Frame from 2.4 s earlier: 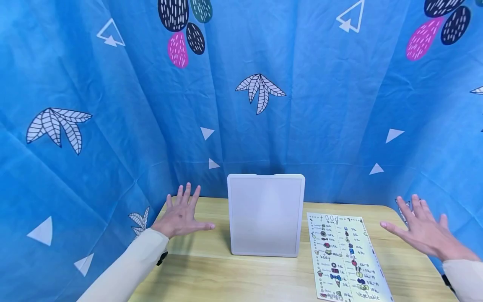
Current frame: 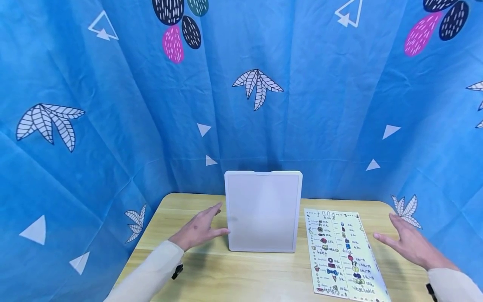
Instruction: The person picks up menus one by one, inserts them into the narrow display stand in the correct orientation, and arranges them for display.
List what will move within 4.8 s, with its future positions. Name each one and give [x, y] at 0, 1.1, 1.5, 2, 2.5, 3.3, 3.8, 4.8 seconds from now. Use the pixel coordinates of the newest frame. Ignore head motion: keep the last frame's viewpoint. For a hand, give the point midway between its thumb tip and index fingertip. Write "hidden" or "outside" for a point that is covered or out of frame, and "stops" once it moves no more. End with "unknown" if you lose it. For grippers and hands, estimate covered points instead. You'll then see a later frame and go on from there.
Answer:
left hand: [222, 217] [241, 223] [249, 225] [257, 229] [267, 233] [280, 238] [286, 239] [304, 254]
right hand: [383, 223] [375, 227] [372, 228] [370, 230] [368, 231] [365, 232] [365, 233] [364, 237]

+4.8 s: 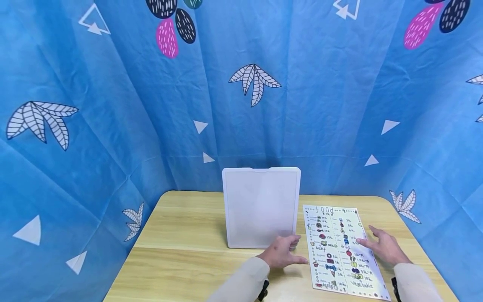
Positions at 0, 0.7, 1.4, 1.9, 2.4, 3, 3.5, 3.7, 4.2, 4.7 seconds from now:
hand-drawn paper food menu: [338, 247] [338, 247] [338, 247] [337, 248] [338, 238] [339, 231] [340, 225] [341, 222] [342, 218] [343, 213]
left hand: [302, 251] [308, 255] [310, 256] [307, 253] [306, 251] [304, 246] [303, 241] [303, 238] [303, 234] [302, 228]
right hand: [362, 233] [361, 237] [366, 235] [364, 239] [366, 234] [366, 229] [369, 226] [371, 225] [373, 221] [374, 218]

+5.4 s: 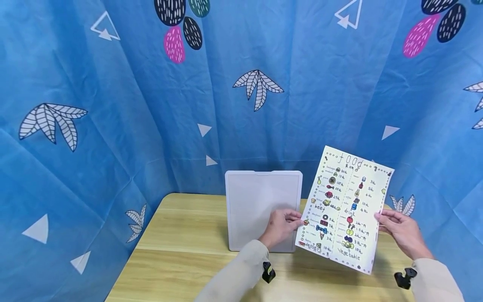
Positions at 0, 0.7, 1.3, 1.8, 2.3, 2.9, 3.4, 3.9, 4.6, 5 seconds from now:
hand-drawn paper food menu: [344, 210] [341, 204] [336, 198] [327, 189] [322, 185] [314, 180] [307, 174] [302, 168] [299, 156] [296, 150]
left hand: [301, 223] [297, 217] [290, 210] [284, 203] [277, 199] [268, 192] [261, 187] [256, 180] [251, 169] [249, 163]
right hand: [374, 215] [368, 219] [363, 214] [355, 218] [348, 213] [339, 210] [334, 206] [327, 199] [323, 186] [321, 180]

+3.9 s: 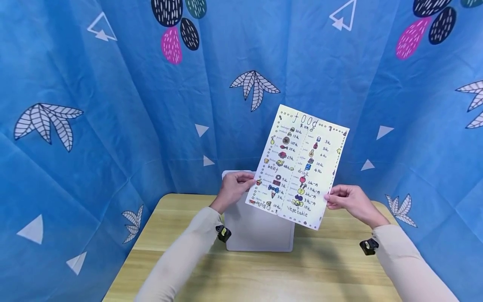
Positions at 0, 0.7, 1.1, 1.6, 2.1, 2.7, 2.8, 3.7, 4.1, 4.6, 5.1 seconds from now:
hand-drawn paper food menu: [298, 168] [295, 156] [292, 149] [291, 142] [289, 135] [285, 126] [283, 124] [273, 109] stops
left hand: [253, 180] [248, 169] [246, 163] [244, 157] [242, 151] [238, 144] [238, 143] [225, 129] [224, 126] [223, 124] [222, 123]
right hand: [324, 199] [319, 185] [317, 179] [314, 173] [310, 170] [309, 159] [308, 156] [296, 147] [292, 146] [290, 146] [287, 147]

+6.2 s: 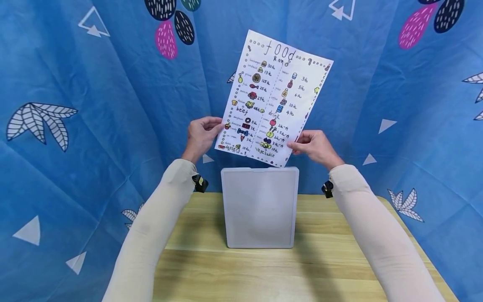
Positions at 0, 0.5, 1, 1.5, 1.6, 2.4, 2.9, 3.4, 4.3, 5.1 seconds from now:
hand-drawn paper food menu: [269, 105] [269, 105] [271, 107] [272, 108] [271, 109] [269, 110] [268, 113] [266, 114] [262, 116] [261, 118]
left hand: [220, 122] [220, 122] [221, 126] [223, 129] [223, 129] [224, 135] [224, 139] [224, 141] [222, 145] [222, 149]

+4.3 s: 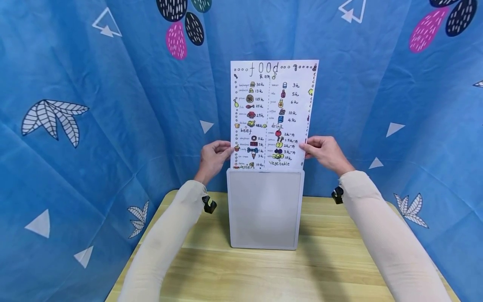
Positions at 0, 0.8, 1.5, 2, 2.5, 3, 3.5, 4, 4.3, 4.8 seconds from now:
hand-drawn paper food menu: [269, 118] [269, 121] [268, 122] [267, 124] [265, 126] [265, 126] [265, 127] [267, 130] stops
left hand: [230, 147] [229, 150] [229, 152] [229, 155] stops
right hand: [298, 146] [297, 148] [297, 149] [297, 150] [299, 140] [303, 115] [303, 113] [305, 117] stops

